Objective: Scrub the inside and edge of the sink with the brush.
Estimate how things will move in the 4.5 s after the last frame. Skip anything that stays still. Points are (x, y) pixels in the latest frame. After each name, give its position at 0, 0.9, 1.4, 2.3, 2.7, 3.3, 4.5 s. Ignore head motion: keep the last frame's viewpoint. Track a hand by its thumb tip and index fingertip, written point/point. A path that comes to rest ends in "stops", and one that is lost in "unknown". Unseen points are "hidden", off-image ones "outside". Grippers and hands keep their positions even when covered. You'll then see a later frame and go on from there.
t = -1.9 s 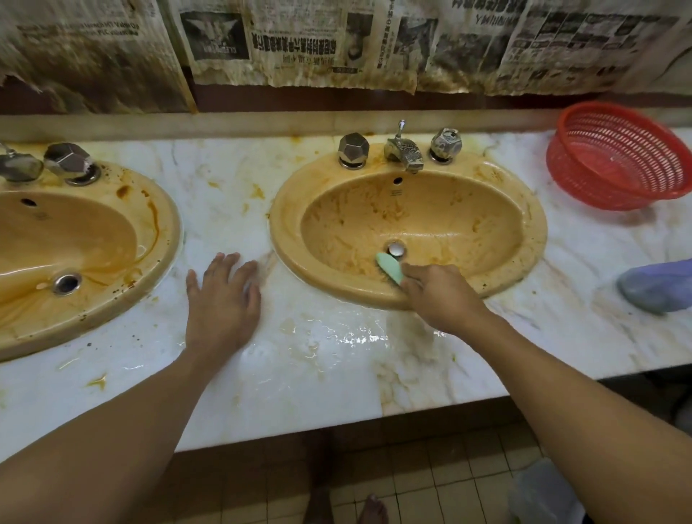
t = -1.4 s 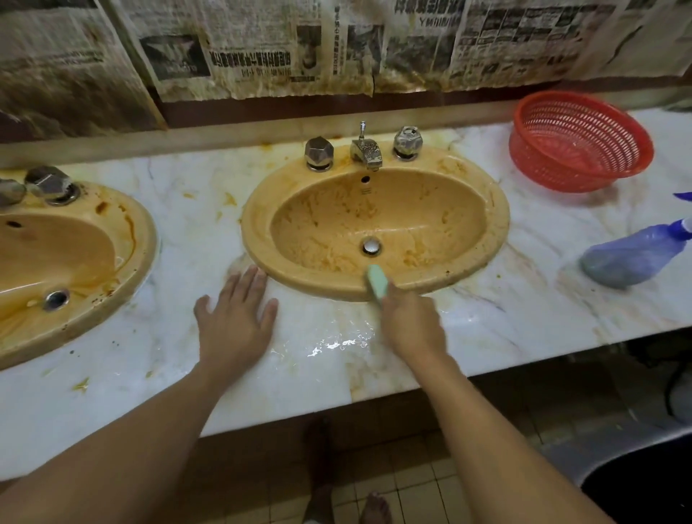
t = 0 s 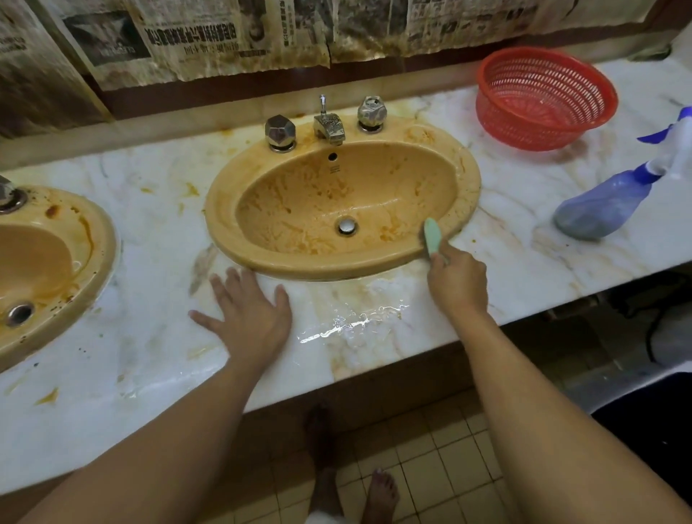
green scrub brush: (434, 243) (436, 244) (460, 227) (467, 198) (468, 202) (467, 172) (440, 128)
right hand: (442, 255)/(439, 243) (439, 257)/(440, 243) (463, 238)/(459, 234) (479, 205)/(474, 196) (482, 209)/(473, 197) (481, 178)/(474, 174) (449, 127)/(446, 137)

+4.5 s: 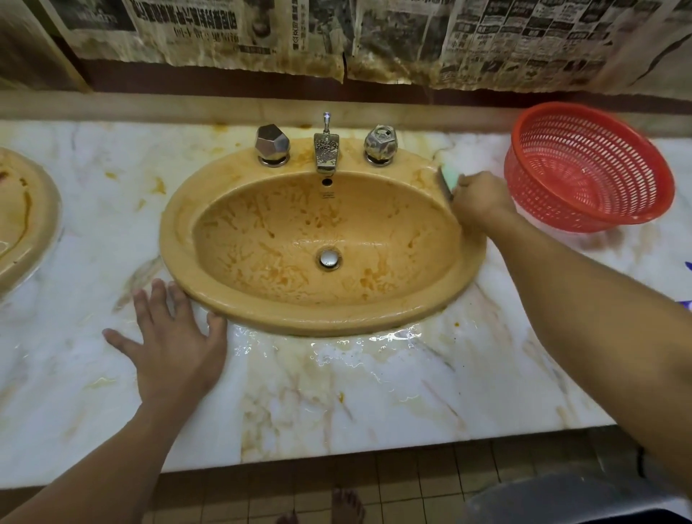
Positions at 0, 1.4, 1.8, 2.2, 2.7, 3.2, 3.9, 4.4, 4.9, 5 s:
green scrub brush: (452, 182) (423, 174) (467, 211) (408, 297) (406, 354) (436, 329) (284, 326) (471, 220) (435, 167) (437, 172)
left hand: (211, 312)/(170, 290) (210, 310)/(169, 286) (209, 310)/(169, 288) (208, 312)/(169, 287) (207, 314)/(169, 291) (206, 315)/(169, 294) (196, 316)/(172, 291) (200, 313)/(170, 290) stops
right hand: (461, 184)/(457, 192) (440, 173)/(434, 168) (479, 219)/(475, 208) (419, 306)/(417, 283) (410, 362)/(413, 345) (435, 338)/(442, 318) (303, 341)/(298, 315) (474, 224)/(479, 236) (447, 171)/(446, 172) (448, 179)/(446, 175)

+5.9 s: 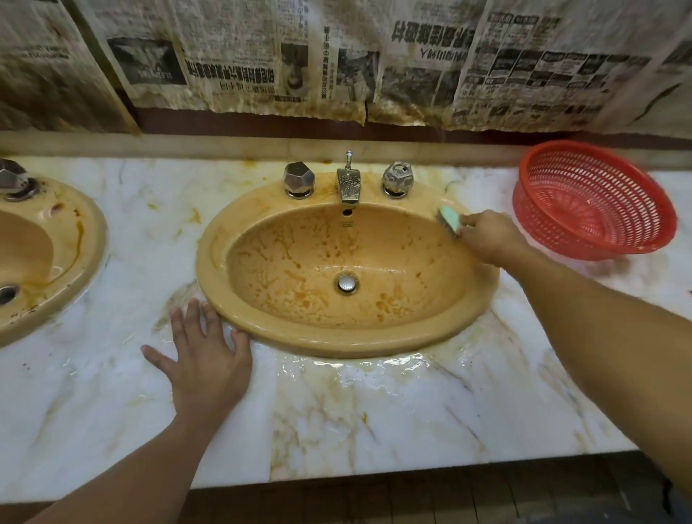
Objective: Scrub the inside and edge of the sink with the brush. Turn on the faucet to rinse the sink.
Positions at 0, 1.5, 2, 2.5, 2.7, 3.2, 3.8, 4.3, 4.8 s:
green scrub brush: (453, 221) (579, 297) (532, 306) stops
left hand: (232, 330)/(202, 309) (258, 353)/(230, 330) (263, 282)/(262, 260) (311, 247)/(304, 227) (301, 251)/(295, 230) (300, 264)/(296, 244) (305, 278)/(304, 257) (314, 277)/(315, 257) (299, 287)/(313, 265)
right hand: (462, 228)/(460, 218) (529, 330)/(553, 291) (385, 243)/(400, 213) (383, 177)/(401, 164) (385, 177)/(392, 171) (394, 185)/(388, 169) (389, 184)/(386, 169) (393, 186)/(386, 166) (352, 228)/(340, 231)

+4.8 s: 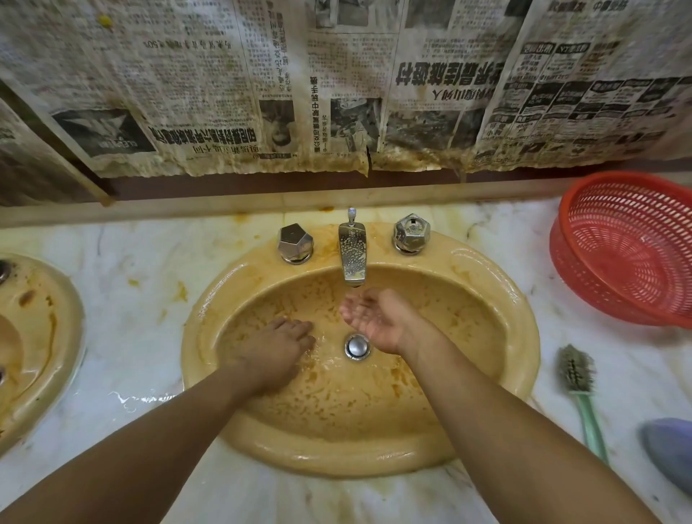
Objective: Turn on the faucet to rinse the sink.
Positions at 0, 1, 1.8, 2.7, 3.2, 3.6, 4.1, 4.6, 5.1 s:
left hand: (303, 362)/(317, 331) (296, 339)/(323, 314) (278, 387)/(292, 361) (258, 355)/(284, 327) (316, 393)/(318, 356) (290, 400)/(297, 377) (293, 407)/(299, 391) (387, 420)/(392, 402) (332, 417)/(335, 404)
right hand: (359, 298)/(346, 300) (383, 303)/(361, 309) (361, 314)/(337, 325) (377, 286)/(360, 289) (365, 313)/(350, 331) (333, 343)/(323, 371) (364, 283)/(346, 291) (399, 298)/(390, 316) (354, 350)/(344, 380)

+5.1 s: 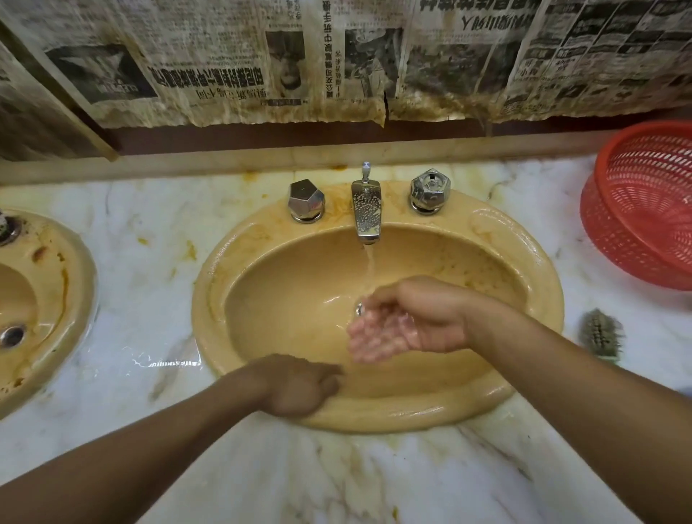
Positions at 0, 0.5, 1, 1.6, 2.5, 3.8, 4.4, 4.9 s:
left hand: (344, 376)/(347, 365) (362, 376)/(348, 397) (367, 397)/(338, 398) (295, 364)/(299, 352) (361, 350)/(372, 356) (384, 245)/(402, 257) (407, 250)/(425, 268) (401, 254)/(421, 263)
right hand: (367, 308)/(356, 337) (428, 268)/(415, 288) (373, 290)/(357, 314) (404, 254)/(386, 275) (484, 269)/(468, 271) (472, 325)/(477, 340) (462, 316)/(442, 291) (482, 301)/(456, 273)

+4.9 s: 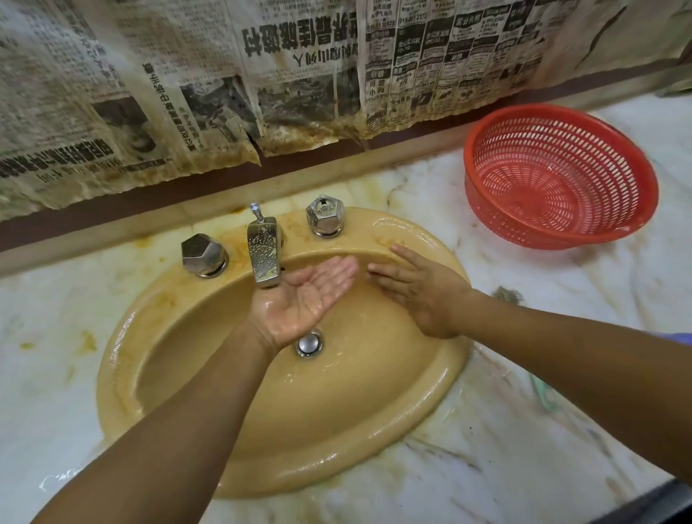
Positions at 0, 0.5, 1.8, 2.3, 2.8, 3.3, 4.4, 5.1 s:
left hand: (313, 284)/(338, 285) (284, 288)/(313, 301) (326, 283)/(352, 293) (305, 299)/(330, 307) (330, 266)/(362, 276) (295, 265)/(333, 274) (283, 280)/(329, 294) (206, 300)/(224, 296)
right hand: (403, 306)/(375, 284) (383, 330)/(355, 315) (388, 348)/(374, 317) (390, 350)/(373, 327) (393, 331)/(373, 302) (385, 309)/(360, 290) (374, 306)/(345, 280) (276, 304)/(265, 303)

